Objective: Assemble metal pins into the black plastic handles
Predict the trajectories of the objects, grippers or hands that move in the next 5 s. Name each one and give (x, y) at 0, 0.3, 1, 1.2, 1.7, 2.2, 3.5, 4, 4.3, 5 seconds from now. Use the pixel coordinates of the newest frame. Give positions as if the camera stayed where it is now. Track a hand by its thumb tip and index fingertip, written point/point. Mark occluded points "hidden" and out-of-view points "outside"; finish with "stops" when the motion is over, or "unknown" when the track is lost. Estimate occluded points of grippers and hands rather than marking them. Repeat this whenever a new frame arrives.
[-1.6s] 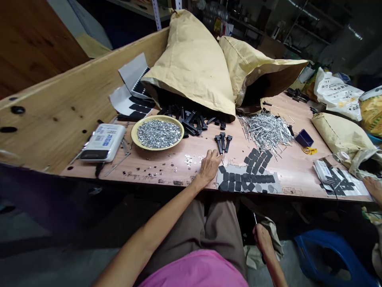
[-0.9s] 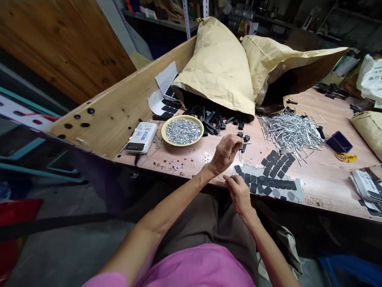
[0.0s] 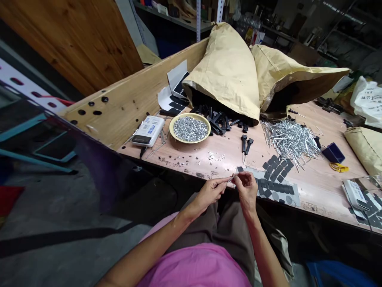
black plastic handle with metal pin: (222, 183) (224, 184) (230, 192) (231, 191) (232, 190) (233, 191) (237, 191) (243, 200) (247, 211) (255, 211)
left hand: (231, 183)/(232, 178) (234, 184)/(235, 178) (240, 194)/(242, 191) (242, 191)/(243, 190) (243, 190)/(244, 188) (245, 192)/(246, 190) (246, 190)/(249, 194) (251, 186)/(252, 187) (250, 196)/(252, 198) (243, 201)/(244, 195)
right hand: (235, 176)/(240, 176) (237, 182)/(236, 180) (244, 189)/(240, 189) (244, 185)/(240, 187) (246, 186)/(240, 186) (248, 188)/(242, 190) (251, 182)/(250, 187) (243, 197)/(238, 190) unknown

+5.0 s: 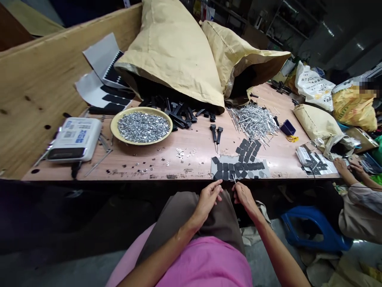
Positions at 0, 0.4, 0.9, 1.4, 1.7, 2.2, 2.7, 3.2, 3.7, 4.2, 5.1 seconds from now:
black plastic handle with metal pin: (235, 190) (238, 189) (236, 190) (228, 199) (252, 214) hidden hidden hidden hidden hidden hidden
black plastic handle with metal pin: (219, 136) (219, 136) (219, 136) (219, 136) (219, 136) (219, 136) (204, 161) (187, 189) (193, 186) (200, 183) (204, 192)
left hand: (223, 185)/(223, 180) (216, 179)/(215, 175) (209, 173)/(208, 169) (207, 172)/(205, 168) (207, 169)/(206, 166) (204, 164)/(206, 162) (211, 174)/(220, 163) (194, 171)/(196, 176) (201, 168)/(203, 164) (210, 171)/(211, 165) (219, 179)/(222, 172)

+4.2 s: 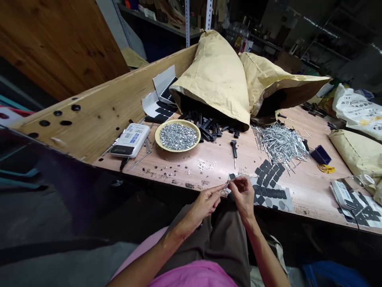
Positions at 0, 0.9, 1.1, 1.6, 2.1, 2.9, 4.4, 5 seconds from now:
black plastic handle with metal pin: (213, 201) (215, 213) (215, 212) (222, 207) (223, 209) (226, 203) (229, 206) (229, 207)
left hand: (225, 191)/(227, 184) (232, 202)/(237, 195) (233, 202)/(237, 194) (234, 197)/(236, 189) (237, 202)/(236, 209) (237, 200)/(240, 203) (240, 203)/(242, 207) (244, 203)/(242, 212)
right hand: (229, 182)/(236, 182) (238, 192)/(234, 190) (240, 193)/(235, 192) (242, 192)/(237, 188) (240, 200)/(234, 199) (245, 197)/(238, 192) (245, 200)/(241, 201) (245, 202)/(241, 203)

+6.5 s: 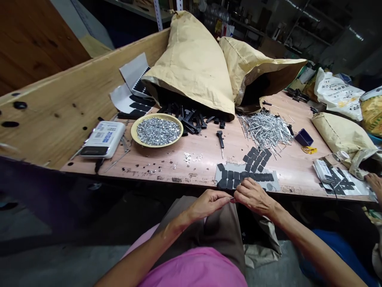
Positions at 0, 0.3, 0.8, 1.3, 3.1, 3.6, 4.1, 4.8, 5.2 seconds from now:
black plastic handle with metal pin: (223, 200) (224, 197) (223, 192) (225, 192) (230, 218) (246, 204) (244, 204) (240, 204) (247, 199)
left hand: (232, 198)/(234, 206) (228, 197)/(233, 196) (228, 189)/(233, 193) (231, 191)/(235, 196) (235, 193)/(238, 195) (214, 182)/(218, 177) (192, 166)/(197, 162) (195, 167)/(200, 163) (195, 166)/(200, 163)
right hand: (232, 197)/(233, 197) (234, 194)/(234, 198) (234, 185)/(231, 183) (234, 186)/(233, 187) (230, 202)/(223, 210) (243, 198)/(240, 204) (243, 195)/(240, 201) (237, 197)/(235, 204) (237, 196)/(235, 201)

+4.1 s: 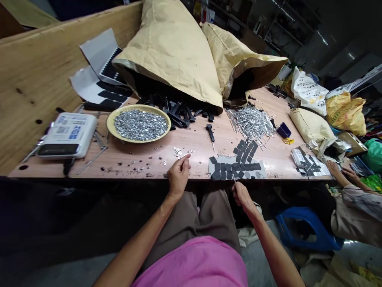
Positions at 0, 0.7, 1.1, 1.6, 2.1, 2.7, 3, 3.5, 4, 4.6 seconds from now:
black plastic handle with metal pin: (237, 191) (233, 192) (239, 186) (234, 190) (234, 189) (245, 194) (259, 187) (240, 184) (240, 180) (246, 207)
right hand: (235, 183)/(233, 189) (230, 186)/(229, 192) (230, 185)/(229, 190) (229, 182)/(231, 192) (227, 182)/(229, 190) (243, 187)/(241, 191) (253, 183)/(250, 185) (233, 178)/(233, 181) (231, 179)/(230, 182) (245, 197)/(245, 192)

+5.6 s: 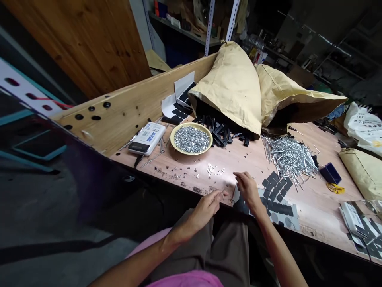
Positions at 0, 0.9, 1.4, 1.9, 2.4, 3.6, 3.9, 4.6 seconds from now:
black plastic handle with metal pin: (237, 180) (214, 194) (226, 199) (227, 204) (234, 210) (242, 216) (249, 221) (250, 243)
left hand: (223, 194)/(229, 198) (224, 185)/(226, 185) (235, 196)/(236, 194) (239, 198)/(239, 192) (244, 210)/(244, 209) (251, 215)/(246, 221) (255, 211)/(251, 210) (252, 224)/(249, 222)
right hand: (236, 178)/(230, 177) (229, 176)/(229, 176) (236, 190)/(241, 189) (239, 200)/(235, 198) (244, 206)/(240, 205) (248, 207)/(244, 212) (253, 215)/(247, 213) (248, 230)/(241, 237)

